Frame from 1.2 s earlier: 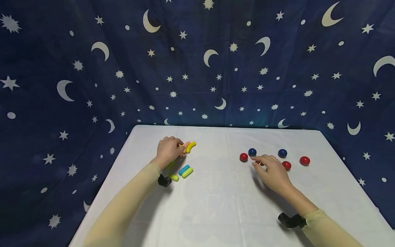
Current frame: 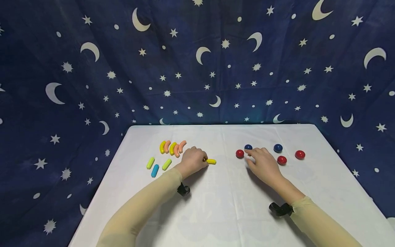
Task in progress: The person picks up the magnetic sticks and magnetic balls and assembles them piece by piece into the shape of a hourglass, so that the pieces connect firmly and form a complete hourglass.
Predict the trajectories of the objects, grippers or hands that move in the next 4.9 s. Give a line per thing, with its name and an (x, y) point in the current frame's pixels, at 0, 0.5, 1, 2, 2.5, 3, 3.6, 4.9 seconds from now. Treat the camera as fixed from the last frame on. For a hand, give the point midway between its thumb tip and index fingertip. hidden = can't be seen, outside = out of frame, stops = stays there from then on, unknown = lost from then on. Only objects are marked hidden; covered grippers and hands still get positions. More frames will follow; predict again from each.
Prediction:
yellow curved magnetic stick: (210, 161) (217, 166) stops
red magnetic ball: (239, 154) (238, 156) (233, 166) stops
left hand: (208, 162) (215, 169) stops
right hand: (247, 156) (240, 156) (233, 166) (231, 165) (231, 166) stops

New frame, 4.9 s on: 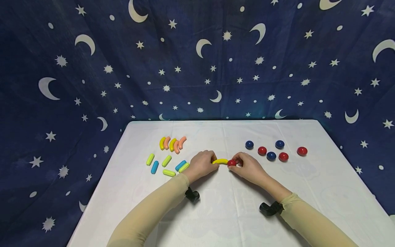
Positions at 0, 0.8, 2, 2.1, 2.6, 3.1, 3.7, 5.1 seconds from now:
left hand: (217, 165) (218, 165) (219, 166) (219, 166) (220, 166) (219, 167) (219, 167) (184, 142)

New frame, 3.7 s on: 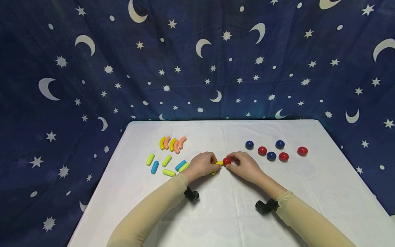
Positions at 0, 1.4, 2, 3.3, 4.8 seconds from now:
yellow curved magnetic stick: (218, 164) (216, 167) (216, 167) (216, 167) (217, 176)
pink curved magnetic stick: (181, 142) (184, 139) (188, 145) (237, 158) (231, 160)
left hand: (219, 167) (184, 142) (185, 148) (221, 164) (218, 165)
right hand: (229, 163) (229, 163) (229, 163) (241, 162) (235, 163)

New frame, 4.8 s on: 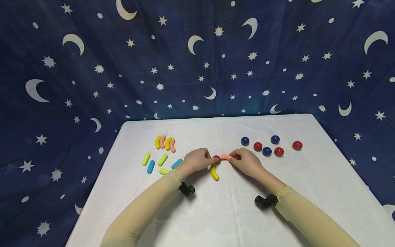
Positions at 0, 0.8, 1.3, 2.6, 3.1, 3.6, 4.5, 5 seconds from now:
red magnetic ball: (216, 159) (209, 166) stops
pink curved magnetic stick: (226, 157) (217, 157) (212, 156) stops
blue magnetic ball: (245, 141) (244, 141) (237, 146) (223, 155) stops
left hand: (214, 162) (214, 162) (210, 162) (210, 161) (210, 161) (209, 162) (173, 143) (175, 147)
right hand: (231, 159) (241, 141) (238, 147) (223, 156) stops

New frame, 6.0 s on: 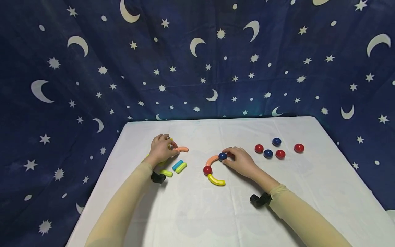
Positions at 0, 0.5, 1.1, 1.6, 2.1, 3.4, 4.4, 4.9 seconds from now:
blue magnetic ball: (223, 156) (223, 157) (222, 158) (222, 158) (222, 156) hidden (207, 163) (207, 163)
pink curved magnetic stick: (181, 149) (188, 144) (220, 149) (227, 154) (234, 158) (222, 156) (217, 155) (217, 155)
red magnetic ball: (259, 149) (259, 149) (259, 149) (259, 149) (259, 149) (259, 149) (240, 153) (227, 158)
left hand: (178, 151) (185, 147) (220, 152) (225, 154) (224, 157) (219, 159) (215, 158) (214, 158)
right hand: (224, 158) (224, 157) (225, 151) (231, 158) (239, 162) (232, 152) (242, 153) (229, 160)

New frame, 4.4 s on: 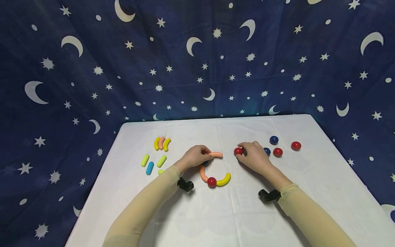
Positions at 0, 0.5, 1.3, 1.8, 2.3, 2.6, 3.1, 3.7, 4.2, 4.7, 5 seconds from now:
yellow curved magnetic stick: (225, 181) (225, 181) (226, 175) (227, 164) (230, 161) stops
red magnetic ball: (212, 182) (212, 182) (215, 180) (232, 176) (235, 175) (235, 174) (234, 174) stops
pink curved magnetic stick: (202, 174) (202, 174) (205, 174) (222, 184) (224, 183) (225, 182) (224, 182) stops
blue magnetic ball: (206, 163) (206, 163) (203, 163) (208, 179) stops
pink curved magnetic stick: (215, 154) (215, 154) (209, 153) (208, 164) (209, 166) (209, 166) (209, 167) (208, 165) stops
red magnetic ball: (238, 152) (226, 157) (220, 154) (216, 159) stops
left hand: (213, 157) (212, 157) (207, 157) (206, 170) (218, 159) (218, 159) (220, 159) (220, 157) (219, 156) (188, 138) (169, 152)
right hand: (240, 152) (227, 159) (230, 177) (230, 166) (231, 164) (231, 163) (229, 162) (228, 161) (228, 160) (235, 150) (221, 152)

